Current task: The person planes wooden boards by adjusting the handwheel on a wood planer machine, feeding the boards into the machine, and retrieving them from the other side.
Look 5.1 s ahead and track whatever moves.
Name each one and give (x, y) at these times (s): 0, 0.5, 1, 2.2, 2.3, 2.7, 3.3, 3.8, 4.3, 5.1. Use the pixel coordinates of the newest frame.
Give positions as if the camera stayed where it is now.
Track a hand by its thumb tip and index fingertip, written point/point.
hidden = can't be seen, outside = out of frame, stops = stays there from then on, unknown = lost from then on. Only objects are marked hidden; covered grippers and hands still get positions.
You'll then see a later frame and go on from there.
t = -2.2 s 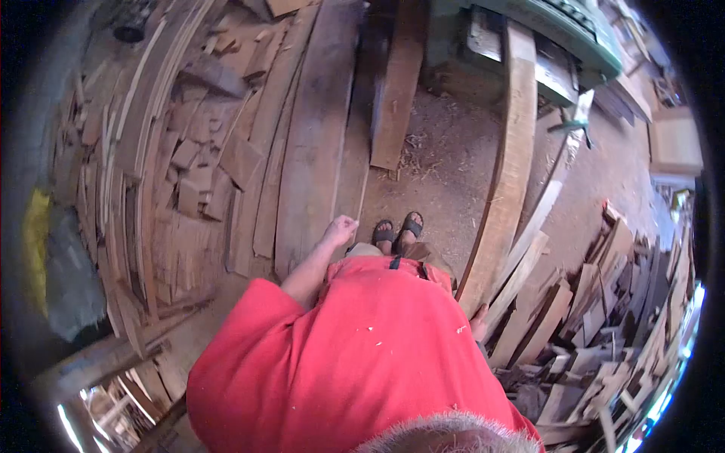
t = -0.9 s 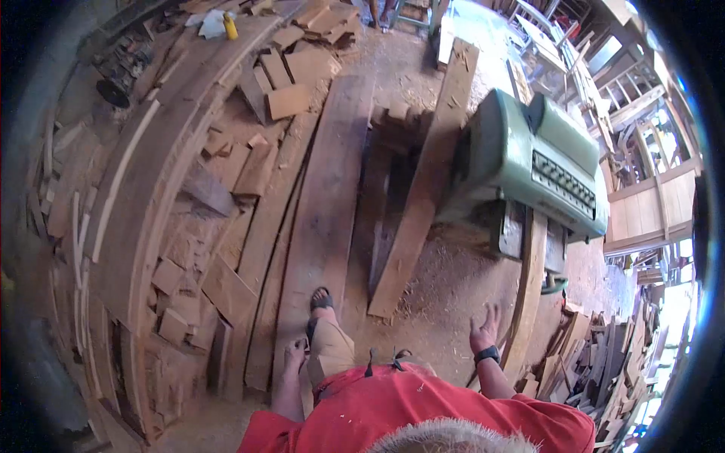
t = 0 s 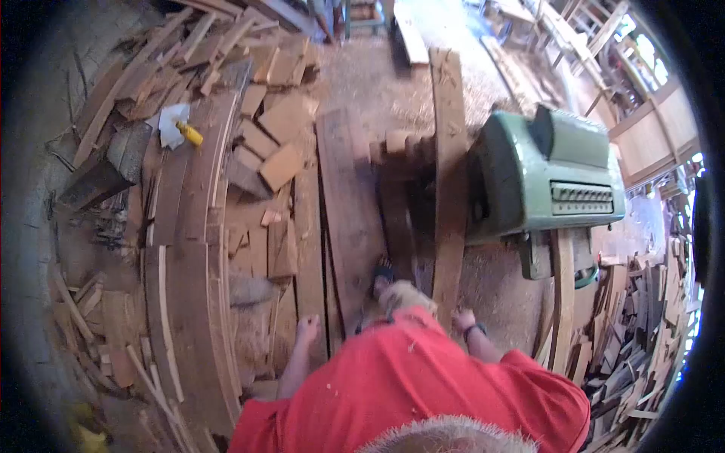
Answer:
left hand: (317, 316)/(317, 319) (306, 251)/(305, 257) (286, 186)/(286, 194) (299, 88)/(297, 94) (305, 77)/(303, 83) (318, 54)/(316, 59) (349, 47)/(346, 51) (411, 31)/(409, 34) (476, 23)/(483, 24) (484, 40)/(493, 45)
right hand: (450, 314)/(453, 314) (426, 209)/(428, 210) (409, 203)/(412, 207) (382, 107)/(384, 114) (384, 112)/(386, 119) (380, 82)/(383, 89) (403, 61)/(405, 66) (414, 81)/(410, 86) (416, 62)/(413, 65) (424, 68)/(422, 70)

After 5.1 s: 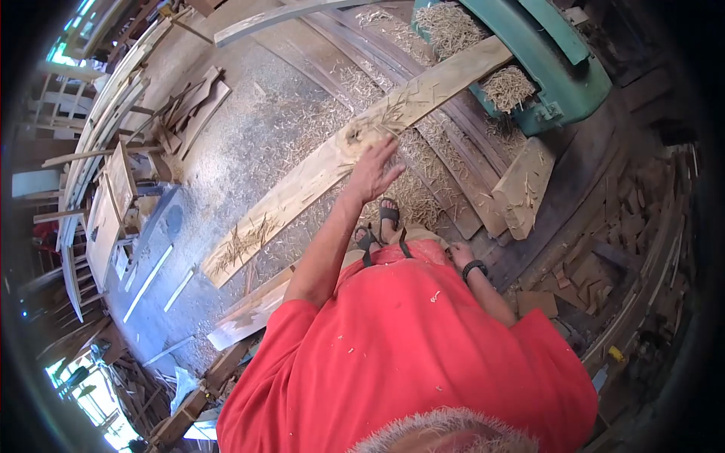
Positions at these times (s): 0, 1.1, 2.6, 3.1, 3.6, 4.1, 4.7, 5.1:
long wide wooden board: (374, 128) (366, 133) (375, 125) (363, 133) (339, 149) (340, 148) (326, 156) (328, 154)
left hand: (397, 163)/(389, 138) (327, 145)/(312, 160) (347, 131)/(334, 137) (332, 141)/(315, 150) (315, 153)/(301, 163) (300, 165)/(287, 175) (289, 168)/(287, 182) (318, 150)/(314, 162)
right hand: (448, 246)/(448, 247) (434, 229)/(433, 231) (433, 233)/(432, 235) (434, 233)/(434, 236) (437, 227)/(437, 229) (442, 222)/(442, 225) (405, 219)/(407, 221) (401, 232)/(403, 235)

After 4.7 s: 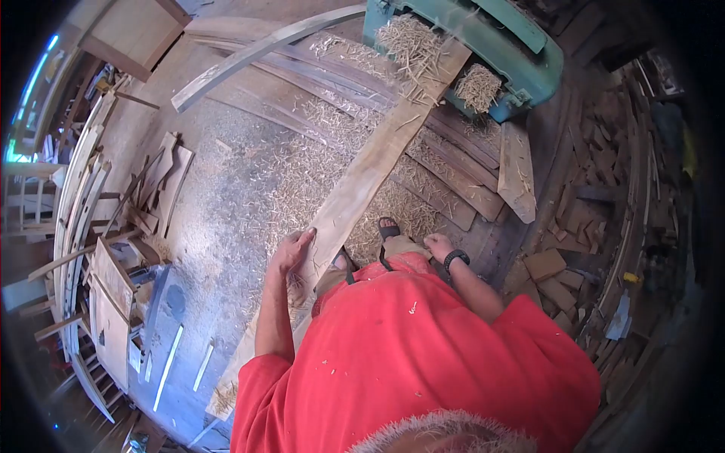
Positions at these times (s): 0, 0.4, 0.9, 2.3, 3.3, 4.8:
long wide wooden board: (343, 206) (345, 203) (346, 203) (335, 214) (334, 221) (343, 228)
left hand: (312, 230)/(309, 242) (336, 204)/(330, 214) (331, 217)/(313, 224) (300, 266)/(284, 267) (282, 288)/(278, 296) (291, 300)/(283, 310)
right hand: (425, 239)/(426, 239) (424, 252)/(425, 253) (431, 240)/(431, 241) (425, 159)/(418, 167) (387, 154)/(381, 157) (389, 156)/(378, 159)

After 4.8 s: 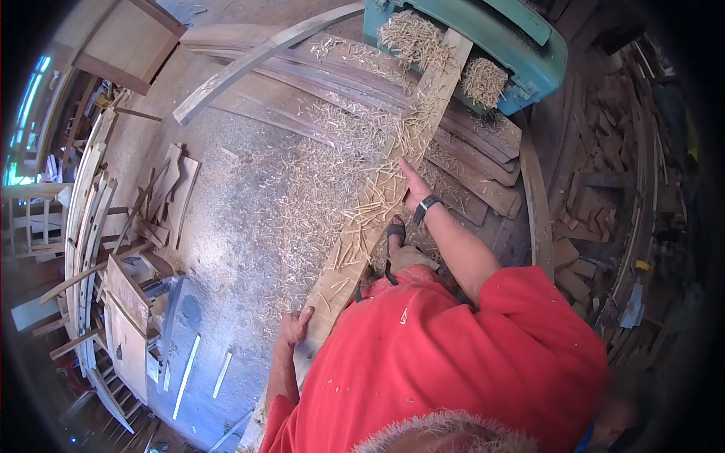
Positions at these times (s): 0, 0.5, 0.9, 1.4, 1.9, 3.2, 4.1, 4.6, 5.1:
long wide wooden board: (360, 236) (355, 243) (351, 249) (349, 255) (342, 266) (371, 199) (387, 139) (381, 130) (394, 56)
left hand: (312, 309)/(303, 319) (298, 323)/(294, 334) (293, 337)/(288, 343) (280, 352)/(285, 352) (271, 357)/(276, 362) (337, 217)/(356, 238) (306, 226)/(305, 248) (338, 143)/(312, 181) (345, 177)/(262, 116)
right hand: (403, 160)/(391, 163) (390, 179)/(379, 181) (381, 195)/(371, 197) (368, 220)/(362, 218) (354, 240)/(347, 235) (365, 241)/(354, 215) (468, 81)/(429, 75) (381, 186)/(358, 160) (436, 57)/(404, 52)

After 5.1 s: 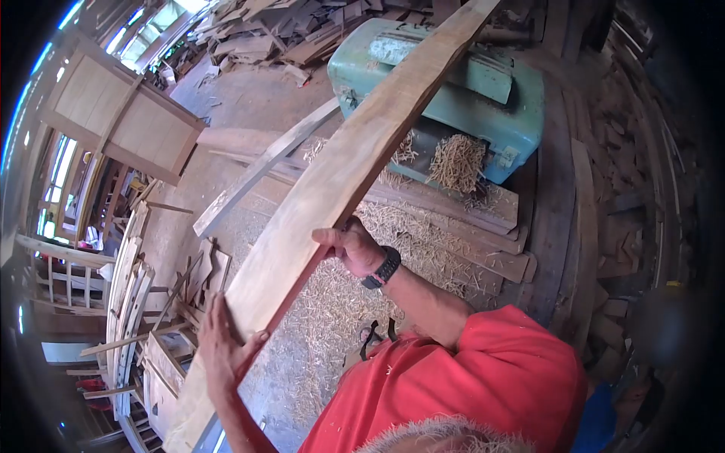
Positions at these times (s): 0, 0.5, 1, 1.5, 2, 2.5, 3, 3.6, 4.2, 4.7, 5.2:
long wide wooden board: (297, 232) (238, 155) (242, 119) (308, 74) (372, 74) (367, 71) (422, 47) (449, 31) (453, 27) stops
left hand: (270, 336)/(217, 295) (150, 281)/(140, 227) (248, 149)/(259, 116) (328, 87)/(338, 64) (363, 88)/(381, 55) (367, 92)/(371, 55) (443, 49)/(404, 41) (458, 33)/(431, 28) unknown
right hand: (319, 233)/(311, 218) (359, 73)/(336, 82) (402, 224)/(388, 228) (481, 327)/(481, 328) (543, 345)/(540, 346) (557, 333)/(553, 335) (585, 287)/(584, 288) (614, 161)/(612, 162) (608, 152)/(605, 153) (567, 52)/(565, 53) outside

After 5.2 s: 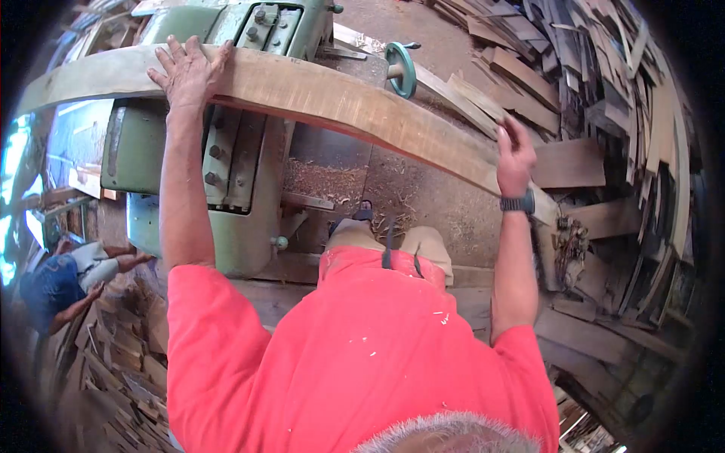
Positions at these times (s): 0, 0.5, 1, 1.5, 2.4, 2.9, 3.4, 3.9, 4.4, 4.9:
long wide wooden board: (289, 91) (315, 109) (339, 139) (331, 143) (386, 142) (466, 161) (485, 157) (483, 174) (510, 178) (542, 192)
left hand: (228, 46)/(188, 35) (219, 35)/(169, 34) (212, 41)/(180, 32) (202, 56)/(179, 44) (169, 99)/(157, 107) (295, 77)/(252, 106) (439, 123)/(415, 117) (457, 172)/(465, 143) (520, 191)/(516, 166) (570, 217)/(560, 204)
right hand: (501, 132)/(505, 120) (424, 59)/(420, 40) (401, 61)/(395, 57) (415, 65)/(411, 61) (461, 138)/(462, 149) (518, 171)/(515, 180) (562, 208)/(562, 211) (579, 241)/(586, 236) (590, 244)/(592, 238) (595, 232)/(591, 234)

